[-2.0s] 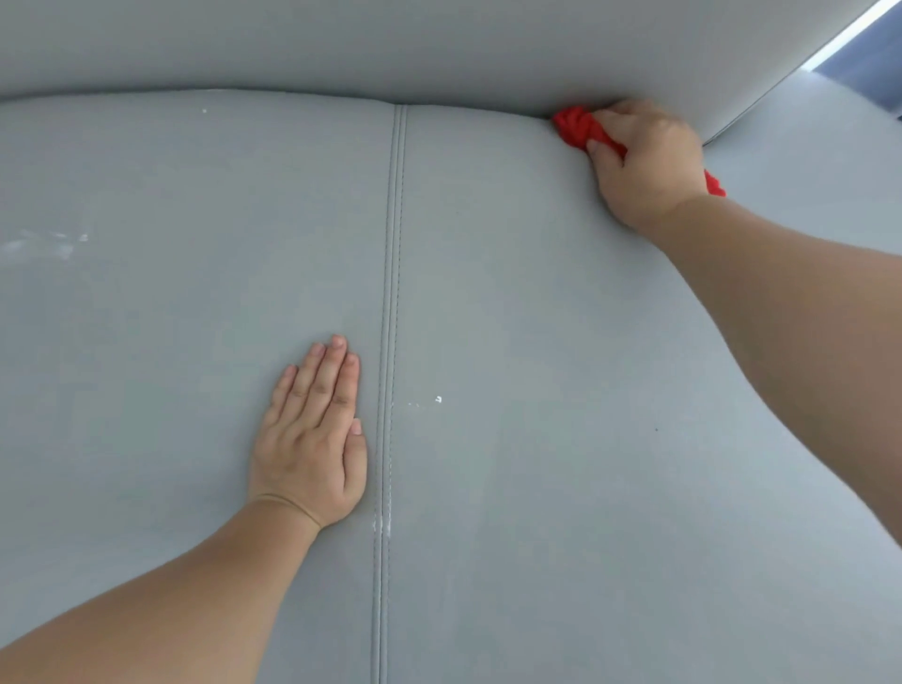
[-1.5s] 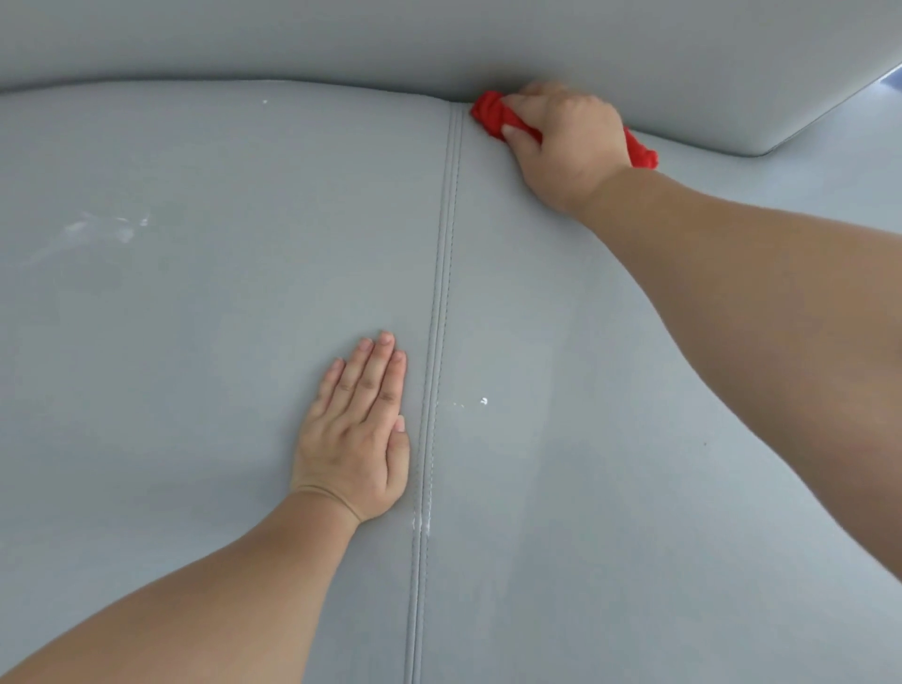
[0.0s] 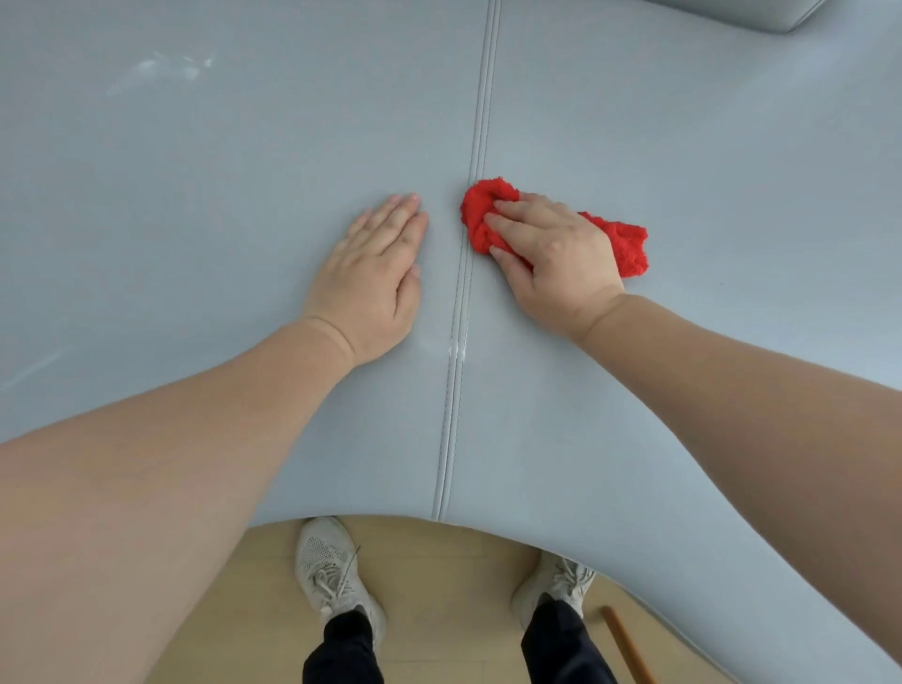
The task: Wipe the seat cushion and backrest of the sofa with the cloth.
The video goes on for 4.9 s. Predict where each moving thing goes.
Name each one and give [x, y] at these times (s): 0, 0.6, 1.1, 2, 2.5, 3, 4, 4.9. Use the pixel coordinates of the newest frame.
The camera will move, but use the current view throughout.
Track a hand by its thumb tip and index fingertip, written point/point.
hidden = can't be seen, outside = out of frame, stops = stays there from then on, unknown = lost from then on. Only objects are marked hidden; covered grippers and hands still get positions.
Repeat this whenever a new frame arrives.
red cloth: [507, 226] [473, 372] [457, 491] [396, 338] [394, 245] [395, 118] outside outside
left hand: [410, 265]/[412, 219] [316, 340]/[310, 288] [281, 372]/[275, 320] [266, 247]/[243, 186] [266, 257]/[246, 198] [267, 259]/[249, 206] stops
right hand: [495, 242]/[491, 220] [456, 390]/[452, 362] [440, 522]/[413, 495] [393, 340]/[371, 325] [386, 246]/[372, 238] [383, 111]/[379, 102] outside outside

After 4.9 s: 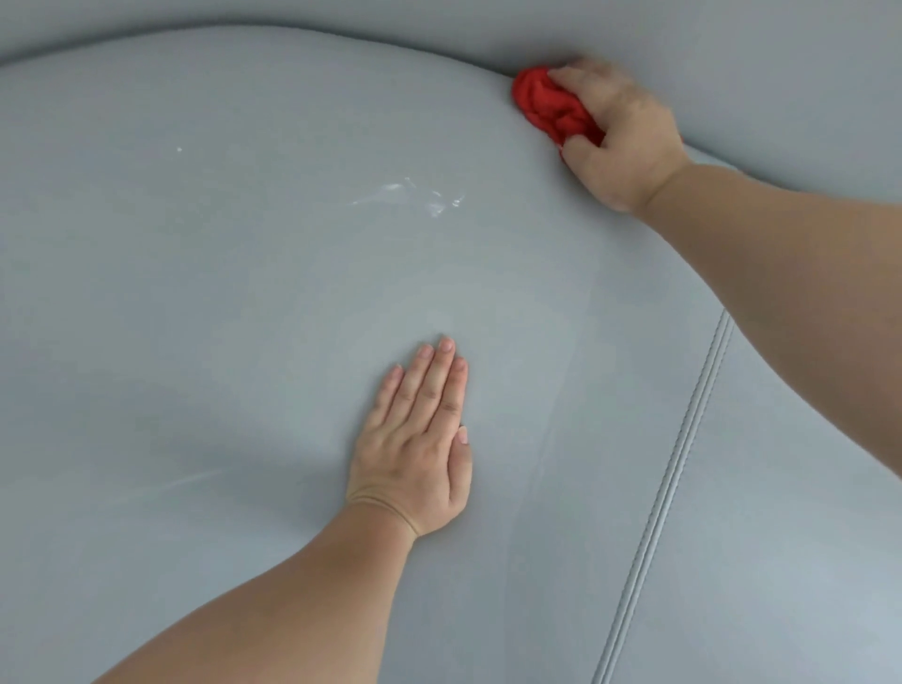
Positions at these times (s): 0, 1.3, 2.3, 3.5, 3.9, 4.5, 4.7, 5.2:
red cloth: [558, 109] [539, 278] [488, 520] [374, 585] [369, 538] [410, 307] [419, 243] [462, 95]
left hand: [453, 422]/[449, 352] [413, 451]/[399, 383] [292, 575]/[283, 496] [223, 476]/[212, 400] [226, 465]/[215, 390] [223, 461]/[217, 389] stops
right hand: [571, 140]/[554, 80] [554, 334]/[514, 273] [474, 591]/[444, 518] [364, 622]/[338, 602] [360, 555]/[333, 536] [399, 334]/[380, 304] [411, 269]/[394, 232] [458, 111]/[449, 76]

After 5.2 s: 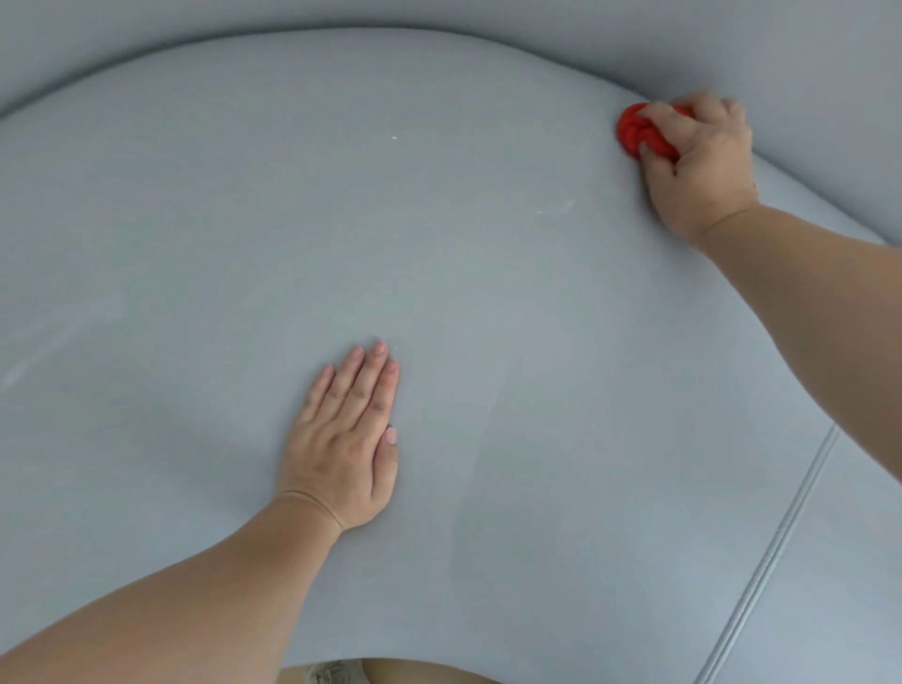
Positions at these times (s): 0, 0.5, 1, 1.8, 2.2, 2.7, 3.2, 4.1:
red cloth: [651, 133] [621, 89] [536, 87] [497, 208] [472, 321] [455, 492] [410, 602] [344, 491]
left hand: [384, 420]/[385, 353] [384, 420]/[386, 352] [381, 419]/[382, 351] [386, 422]/[386, 355] [382, 434]/[373, 358] [307, 522]/[292, 438] [251, 550]/[239, 471] [223, 378]/[194, 310]
right hand: [647, 146]/[640, 113] [612, 87]/[607, 63] [526, 92]/[518, 60] [480, 223]/[470, 196] [455, 342]/[446, 316] [417, 520]/[412, 485] [370, 645]/[352, 603] [337, 520]/[303, 506]

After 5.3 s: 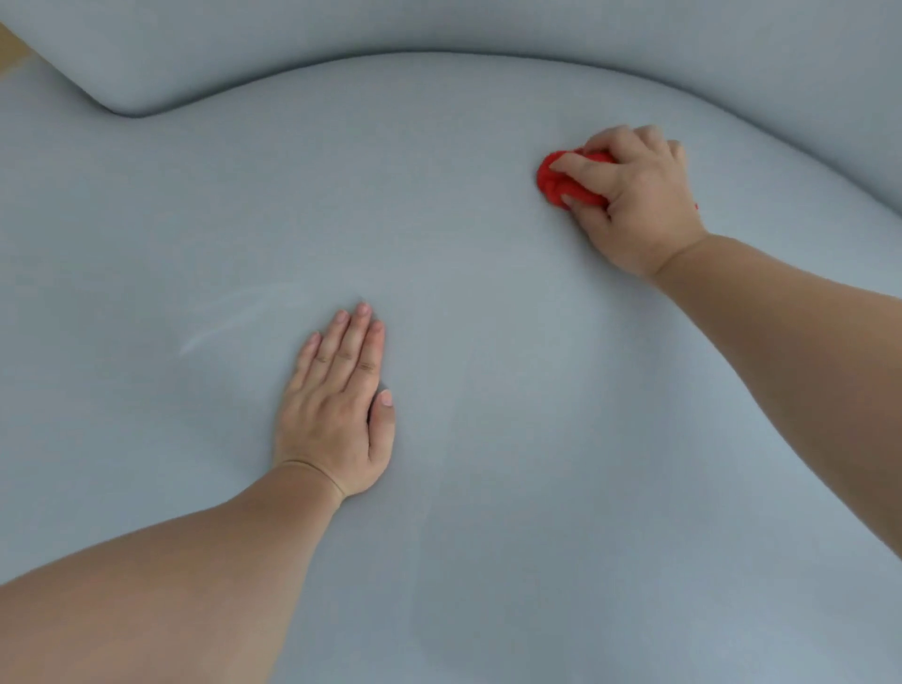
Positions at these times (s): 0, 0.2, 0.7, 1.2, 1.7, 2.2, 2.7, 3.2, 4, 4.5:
red cloth: [575, 179] [600, 132] [615, 83] [500, 66] [475, 74] [447, 139] [439, 175] [434, 302] [415, 526] [376, 593]
left hand: [380, 384]/[370, 320] [380, 385]/[370, 320] [379, 383]/[370, 317] [379, 383]/[370, 317] [381, 384]/[372, 317] [383, 384]/[372, 319] [381, 384]/[370, 316] [364, 431]/[355, 360] [222, 571]/[208, 497] [179, 559]/[168, 484]
right hand: [566, 194]/[554, 161] [595, 145]/[584, 110] [610, 85]/[603, 59] [488, 58]/[483, 45] [470, 77]/[454, 56] [440, 153]/[424, 121] [436, 191]/[414, 157] [422, 324]/[403, 289] [389, 559]/[371, 505] [338, 629]/[320, 592]

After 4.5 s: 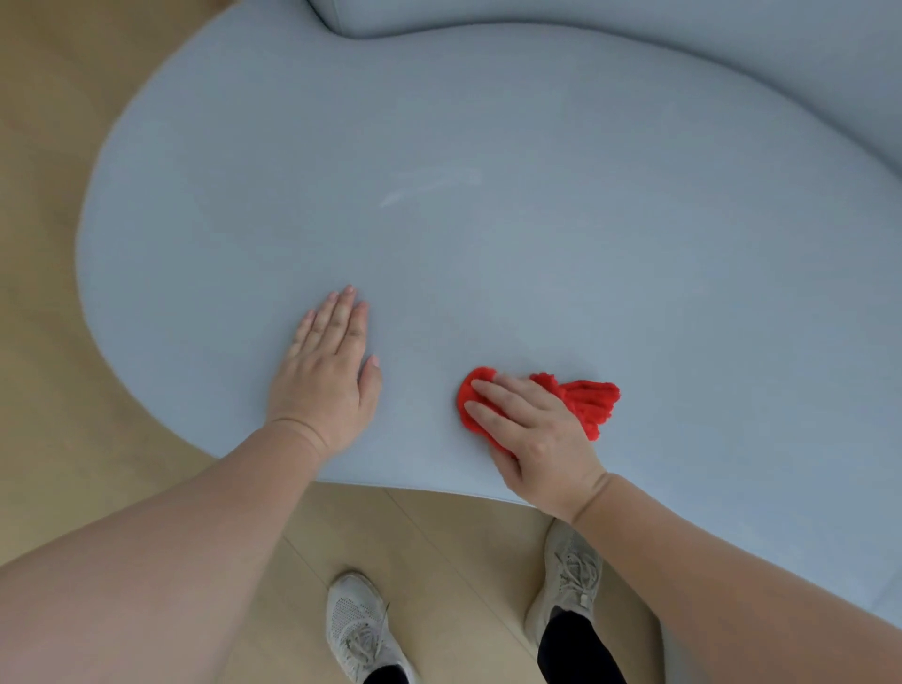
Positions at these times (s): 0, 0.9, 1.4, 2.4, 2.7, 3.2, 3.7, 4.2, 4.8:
red cloth: [519, 402] [451, 303] [454, 198] [433, 40] [426, 34] [385, 55] [376, 97] [393, 184] [425, 334]
left hand: [371, 355]/[354, 309] [334, 314]/[319, 265] [333, 314]/[319, 265] [337, 317]/[323, 262] [337, 317]/[322, 261] [334, 317]/[321, 262] [336, 316]/[322, 261] [336, 317]/[323, 265] [323, 323]/[309, 276]
right hand: [487, 423]/[469, 402] [449, 311]/[424, 296] [453, 206]/[429, 184] [429, 42]/[427, 21] [415, 32]/[413, 18] [367, 44]/[369, 45] [356, 88]/[358, 85] [349, 195]/[348, 192] [383, 365]/[373, 348]

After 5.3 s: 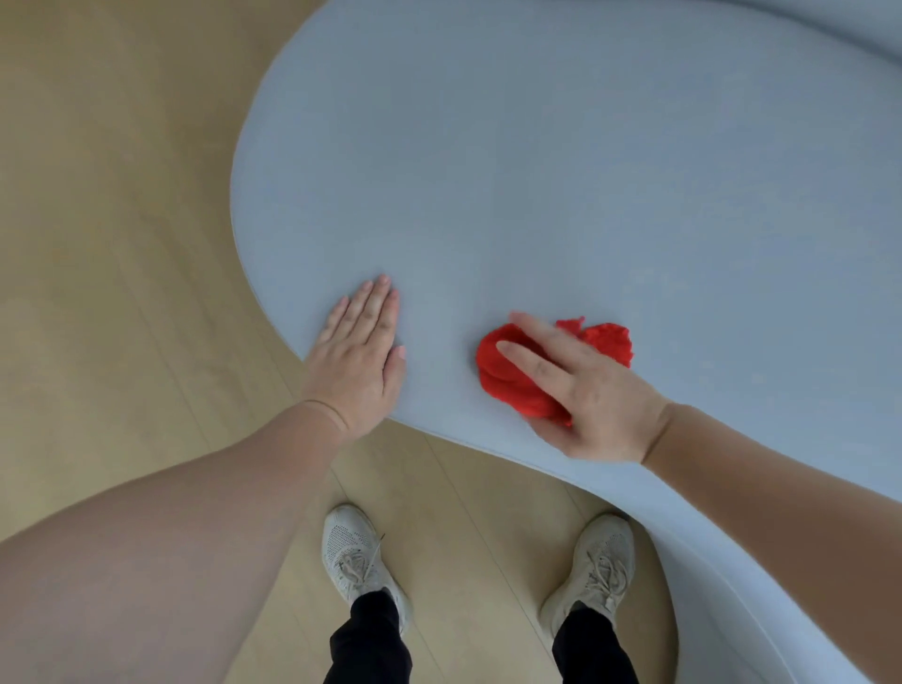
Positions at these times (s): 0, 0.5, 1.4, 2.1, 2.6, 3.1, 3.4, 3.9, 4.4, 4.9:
red cloth: [536, 367] [454, 353] [448, 171] [467, 45] outside outside outside outside [385, 36] [384, 170]
left hand: [396, 341]/[384, 294] [341, 261]/[321, 207] [340, 183]/[323, 137] [341, 187]/[325, 142] [341, 191]/[325, 144] [343, 191]/[328, 141] [344, 192]/[328, 140] [342, 191]/[327, 141] [342, 189]/[327, 144] [312, 210]/[293, 162]
right hand: [526, 401]/[503, 338] [464, 361]/[433, 337] [465, 184]/[439, 145] [478, 52]/[466, 16] outside outside outside outside [379, 48]/[371, 21] [386, 196]/[368, 169]

